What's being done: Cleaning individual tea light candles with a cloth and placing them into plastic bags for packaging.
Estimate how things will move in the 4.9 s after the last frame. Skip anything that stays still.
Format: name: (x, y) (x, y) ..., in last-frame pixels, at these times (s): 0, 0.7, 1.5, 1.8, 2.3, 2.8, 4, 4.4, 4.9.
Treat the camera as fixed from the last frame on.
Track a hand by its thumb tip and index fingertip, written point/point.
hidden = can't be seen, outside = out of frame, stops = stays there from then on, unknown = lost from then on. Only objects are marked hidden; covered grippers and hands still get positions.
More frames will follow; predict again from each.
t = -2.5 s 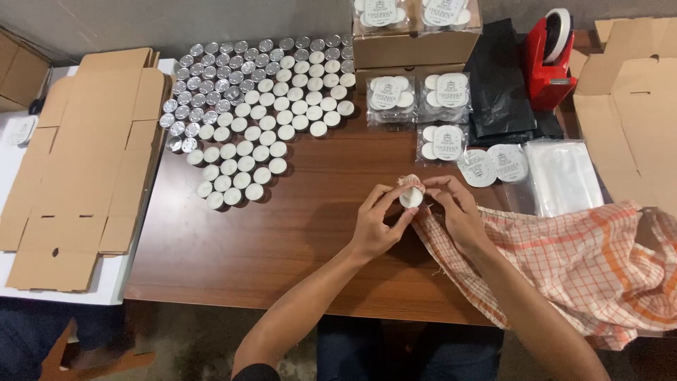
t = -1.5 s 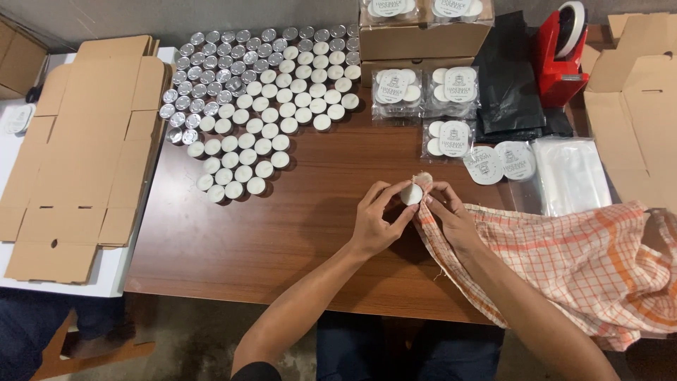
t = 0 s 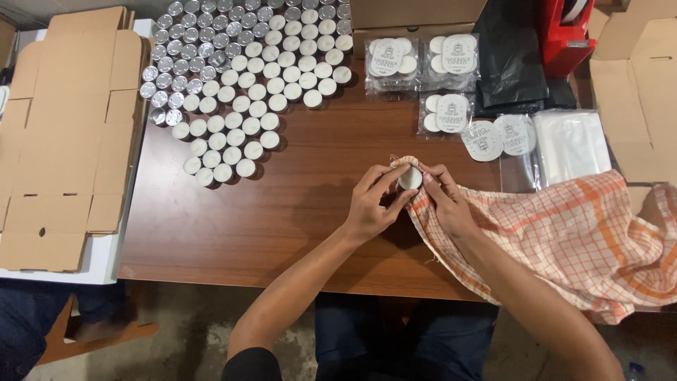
orange checked cloth: (555, 241) (562, 243) (558, 243) (558, 243) (557, 243) (558, 242) (568, 253) (570, 254) (558, 247)
white tea light candle: (410, 178) (408, 177) (409, 178) (406, 175) (404, 177) (408, 180) (379, 161) (375, 160) (372, 156)
left hand: (413, 188)/(408, 166) (411, 187)/(404, 167) (413, 189)/(405, 169) (408, 186)/(401, 164) (408, 187)/(401, 167) (413, 189)/(404, 171) (387, 171)/(372, 154) (383, 170)/(371, 156) (382, 162)/(356, 131)
right hand: (432, 185)/(429, 183) (425, 181)/(423, 160) (430, 178)/(426, 164) (427, 181)/(427, 171) (423, 181)/(423, 173) (424, 179)/(420, 164) (445, 159)/(458, 167) (469, 177)/(476, 192) (455, 151)/(446, 159)

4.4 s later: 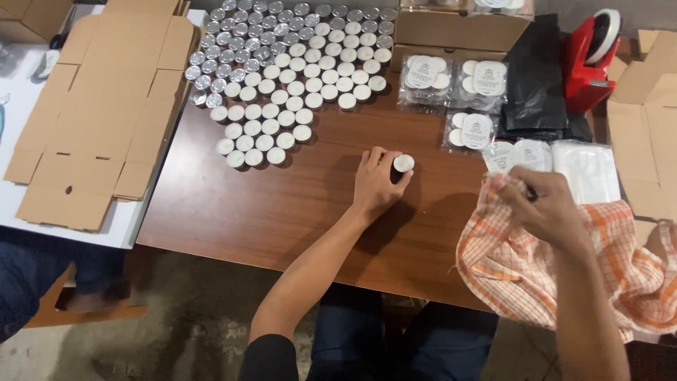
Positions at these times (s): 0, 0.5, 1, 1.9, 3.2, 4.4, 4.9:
orange checked cloth: (587, 265) (573, 262) (575, 263) (586, 266) (576, 259) stops
white tea light candle: (301, 132) (301, 132) (305, 130) (450, 172) (440, 181) stops
left hand: (410, 173)/(399, 159) (413, 163)/(390, 133) (313, 137)/(295, 136) (452, 184)/(453, 158) (445, 188)/(440, 170) (450, 184)/(442, 161) (446, 186)/(443, 166)
right hand: (497, 184)/(500, 200) (481, 162)/(472, 169) (478, 166)/(466, 172) (458, 186)/(450, 176) (453, 184)/(447, 169) (459, 183)/(452, 175) (458, 188)/(454, 171)

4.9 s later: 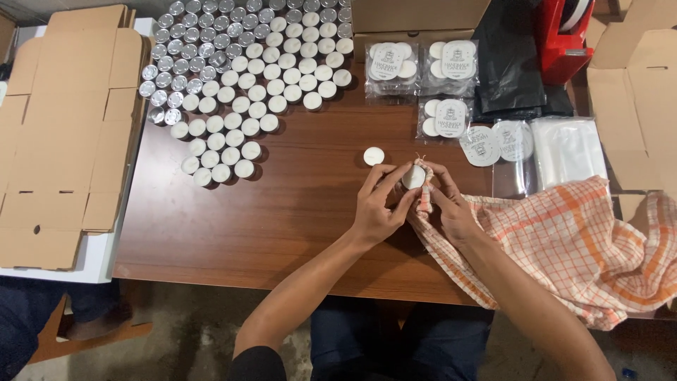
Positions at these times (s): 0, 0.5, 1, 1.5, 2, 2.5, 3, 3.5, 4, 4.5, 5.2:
orange checked cloth: (559, 248) (557, 249) (557, 252) (561, 254) (547, 247) (544, 246) (548, 244) (569, 250) (565, 247) (555, 245) (558, 249)
white tea light candle: (414, 177) (413, 178) (417, 177) (346, 137) (373, 125) stops
white tea light candle: (269, 123) (269, 123) (269, 123) (269, 123) (269, 123) (268, 120) (291, 129) (421, 164) (417, 171) (413, 175) (420, 184)
left hand: (416, 186)/(410, 165) (415, 187)/(407, 168) (422, 187)/(410, 166) (352, 148)/(339, 129) (377, 135)/(361, 109) (279, 120)/(260, 126) (302, 130)/(285, 130) (430, 178)/(419, 154) (420, 185)/(418, 156) (414, 185)/(409, 161) (426, 196)/(417, 174)
right hand: (432, 183)/(427, 165) (430, 180)/(428, 174) (438, 174)/(430, 178) (438, 169)/(429, 178) (436, 168)/(426, 173) (434, 167)/(427, 176) (429, 171)/(420, 169) (439, 174)/(433, 151) (429, 175)/(431, 165) (429, 177)/(421, 163) (436, 175)/(422, 172)

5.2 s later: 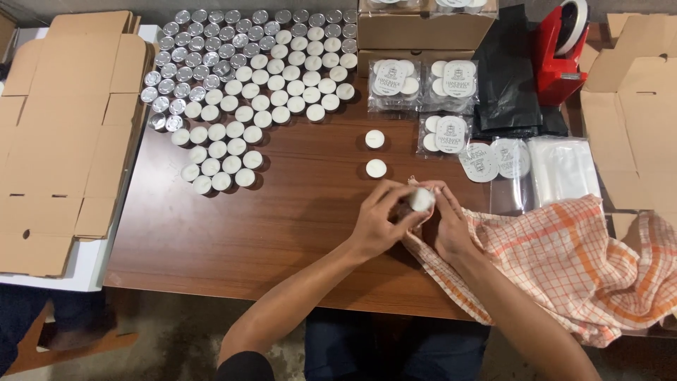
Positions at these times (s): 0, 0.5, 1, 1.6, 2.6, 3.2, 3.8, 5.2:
white tea light candle: (421, 200) (410, 187) (407, 189) (410, 190) (412, 191) (415, 197) (417, 199) (415, 194)
left hand: (426, 212)/(418, 190) (413, 199)/(404, 175) (410, 203)/(404, 175) (410, 202)/(408, 175) (414, 201)/(412, 177) (414, 208)/(413, 185) (418, 210)/(415, 186) (416, 205)/(411, 186)
right hand: (436, 191)/(421, 187) (430, 192)/(422, 178) (424, 194)/(419, 177) (437, 196)/(430, 196) (431, 199)/(433, 188) (427, 204)/(425, 188) (431, 200)/(427, 192) (431, 200)/(424, 187)

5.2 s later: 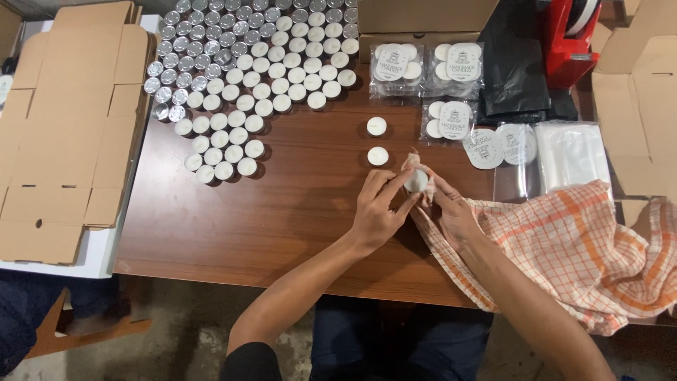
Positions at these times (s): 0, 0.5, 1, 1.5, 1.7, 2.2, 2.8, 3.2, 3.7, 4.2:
orange checked cloth: (561, 252) (563, 253) (565, 256) (565, 257) (564, 255) (548, 258) (542, 256) (548, 257) (554, 258) (568, 260)
white tea light candle: (417, 180) (417, 180) (411, 173) (350, 138) (362, 136) (371, 138) stops
white tea light candle: (254, 123) (254, 123) (254, 123) (254, 123) (254, 123) (254, 123) (252, 122) (261, 124) (281, 133) (410, 165)
left hand: (417, 190)/(411, 171) (417, 190)/(412, 171) (416, 185)/(404, 162) (355, 148)/(343, 126) (365, 151)/(351, 123) (335, 137)/(323, 115) (260, 125)/(244, 128) (269, 132)/(253, 127) (289, 141)/(272, 132) (420, 183)/(407, 157)
right hand: (433, 186)/(426, 173) (430, 187)/(427, 187) (439, 178)/(438, 182) (440, 176)/(441, 177) (439, 177)/(438, 176) (438, 175)/(438, 175) (437, 176)/(438, 176) (437, 176)/(438, 173) (434, 179)/(436, 177) (434, 175)/(432, 165)

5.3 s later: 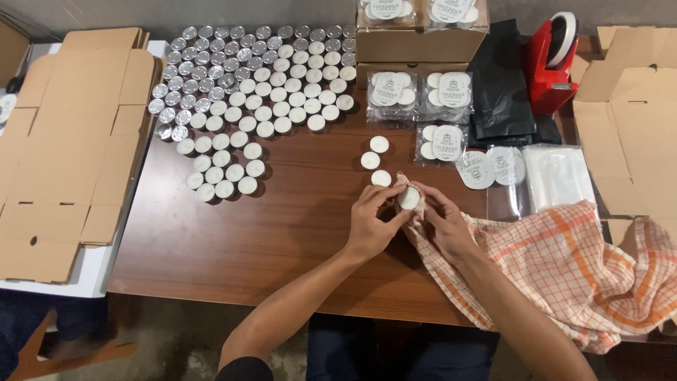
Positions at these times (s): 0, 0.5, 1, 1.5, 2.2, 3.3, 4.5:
right hand: (420, 207)/(413, 190) (429, 202)/(423, 198) (418, 207)/(416, 198) (417, 203)/(417, 200) (433, 205)/(424, 199) (417, 213)/(416, 199) (414, 206)/(412, 198)

